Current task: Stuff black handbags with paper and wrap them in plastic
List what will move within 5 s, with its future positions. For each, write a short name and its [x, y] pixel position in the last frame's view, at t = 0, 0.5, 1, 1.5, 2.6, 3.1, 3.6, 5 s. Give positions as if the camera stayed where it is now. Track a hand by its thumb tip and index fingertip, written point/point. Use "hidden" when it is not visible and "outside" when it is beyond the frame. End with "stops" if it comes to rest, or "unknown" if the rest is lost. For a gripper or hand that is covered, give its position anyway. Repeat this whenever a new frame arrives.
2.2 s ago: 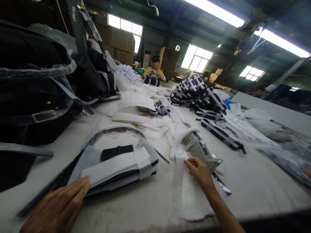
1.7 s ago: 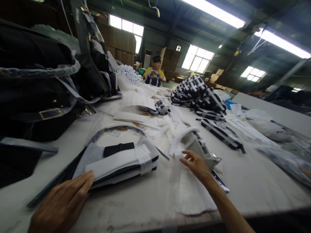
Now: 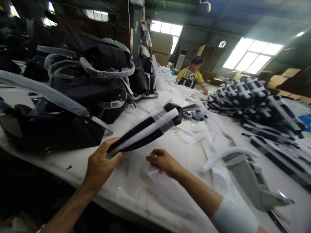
black handbag with white padding: [145, 131] [147, 132] [146, 131] [143, 128] [171, 167] [173, 165] stops
thin white wrapping strip: [158, 176] [155, 165] [142, 170] [146, 166] [149, 196] [162, 132] [161, 130] [165, 132]
thin white wrapping strip: [163, 121] [164, 122] [161, 120] [157, 116] [199, 179] [203, 178] stops
left hand: [122, 148]/[119, 139] [120, 150]/[117, 140] [123, 148]/[120, 138] [122, 147]/[117, 137] [150, 175]/[155, 173] [152, 175]/[157, 173] [155, 175]/[160, 172] [159, 177]/[163, 172]
right hand: [146, 159]/[150, 161] [166, 139]/[168, 136] [134, 172]/[138, 146] [138, 153]/[144, 159] [178, 147]/[181, 148] [162, 133]/[165, 134] [162, 124]/[164, 128] [166, 130]/[169, 129]

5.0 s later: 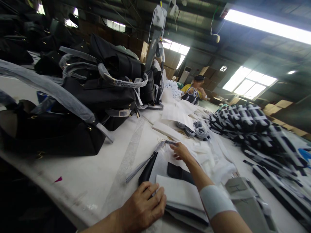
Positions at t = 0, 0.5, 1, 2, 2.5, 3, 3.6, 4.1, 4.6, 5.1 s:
thin white wrapping strip: [169, 149] [167, 146] [166, 148] [155, 148] [162, 165] [164, 187] [160, 197] [163, 199] [164, 194] [162, 191]
left hand: [161, 206]/[166, 200] [161, 205]/[166, 199] [161, 205]/[166, 200] [161, 205]/[166, 200] [161, 205]/[166, 200] [161, 207]/[167, 202] [154, 204]/[164, 196] [154, 205]/[165, 205] [161, 211]/[162, 209] [158, 201]/[159, 202]
right hand: [169, 146]/[171, 145] [168, 141]/[168, 139] [170, 146]/[165, 144] [164, 152]/[161, 147] [165, 160]/[164, 160] [168, 182]/[164, 183] [165, 216]/[155, 216] [164, 226]/[154, 224] [162, 229]/[154, 228] [164, 204]/[160, 207]

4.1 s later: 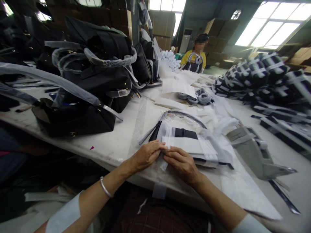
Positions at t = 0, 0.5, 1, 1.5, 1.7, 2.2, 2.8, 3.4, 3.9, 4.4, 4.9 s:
thin white wrapping strip: [166, 146] [166, 144] [166, 142] [166, 145] [164, 165] [164, 163] [162, 167] [165, 140] [167, 140] [167, 138] [167, 137]
left hand: [160, 152]/[169, 151] [167, 154]/[168, 154] [163, 150]/[165, 151] [165, 152]/[168, 151] [163, 155]/[169, 153] [165, 152]/[166, 153] [165, 151]/[166, 152] [167, 154]/[165, 154] [162, 142]/[164, 146] [174, 155]/[174, 145] [170, 154]/[173, 146]
right hand: [168, 161]/[161, 161] [168, 163]/[163, 164] [168, 151]/[166, 153] [168, 156]/[168, 161] [161, 192]/[156, 182] [167, 181]/[156, 178] [164, 190]/[152, 187] [167, 138]/[167, 142] [167, 136]/[169, 140] [166, 137]/[168, 139] [226, 124]/[225, 129]

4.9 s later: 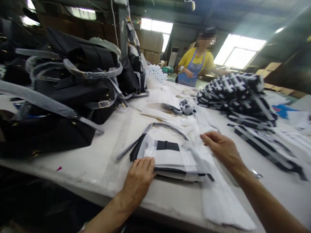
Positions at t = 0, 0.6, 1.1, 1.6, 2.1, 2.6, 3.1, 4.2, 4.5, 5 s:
black handbag with white padding: [168, 158] [168, 158] [168, 158] [168, 158] [168, 158] [168, 158] [164, 159] [156, 173] [156, 173] [159, 173]
thin white wrapping strip: [150, 149] [150, 149] [150, 149] [150, 149] [150, 149] [150, 149] [150, 149] [136, 172] stops
thin white wrapping strip: [190, 163] [190, 163] [190, 163] [190, 163] [190, 163] [190, 163] [190, 163] [182, 189] [182, 189] [182, 183]
left hand: [150, 169]/[153, 160] [151, 168]/[154, 159] [152, 168]/[155, 159] [153, 171]/[154, 160] [150, 169]/[153, 160] [152, 169]/[153, 159] [150, 168]/[151, 157] [150, 149]/[146, 153] [149, 149]/[147, 153] [151, 151]/[153, 143]
right hand: [200, 136]/[200, 140] [242, 161]/[243, 167] [258, 180]/[265, 190] unknown

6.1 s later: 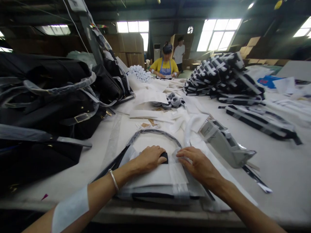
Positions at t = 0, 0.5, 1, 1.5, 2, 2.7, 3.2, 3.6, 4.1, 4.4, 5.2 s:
thin white wrapping strip: [179, 179] [179, 179] [179, 179] [179, 179] [179, 179] [179, 179] [179, 178] [179, 185] [182, 184] [180, 187] [181, 186]
left hand: [166, 159]/[167, 155] [166, 160]/[166, 154] [157, 184]/[160, 158] [157, 207]/[159, 171] [155, 216]/[158, 184] [157, 197]/[164, 183] [169, 210]/[171, 192] [169, 212]/[174, 194] [167, 208]/[171, 199] [166, 209]/[172, 200] [166, 209]/[177, 201]
right hand: [182, 159]/[177, 158] [179, 158]/[175, 156] [181, 188]/[175, 162] [184, 199]/[168, 176] [180, 199]/[170, 174] [186, 189]/[184, 186] [181, 171]/[187, 178] [181, 194]/[192, 198] [186, 198]/[190, 199] [180, 201]/[190, 210] [182, 198]/[192, 206]

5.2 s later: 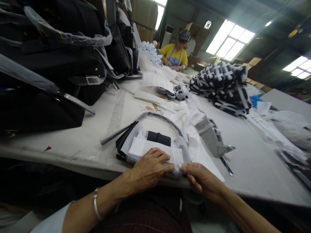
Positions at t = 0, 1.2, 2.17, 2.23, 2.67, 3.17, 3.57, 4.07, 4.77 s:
thin white wrapping strip: [178, 160] [179, 158] [177, 153] [177, 153] [178, 150] [193, 154] [195, 157] [180, 179] [175, 166]
left hand: [165, 173]/[175, 169] [170, 172]/[175, 166] [171, 167]/[172, 165] [171, 167]/[172, 165] [171, 165]/[172, 164] [168, 164]/[171, 161] [168, 169]/[174, 158] [167, 163]/[170, 159] [167, 161]/[172, 152]
right hand: [182, 166]/[185, 174] [175, 139]/[172, 140] [171, 134]/[169, 133] [171, 134]/[170, 133] [175, 130]/[175, 129] [214, 114]/[210, 119] [215, 149]/[211, 148] [182, 161]/[174, 155] [168, 110]/[167, 110]

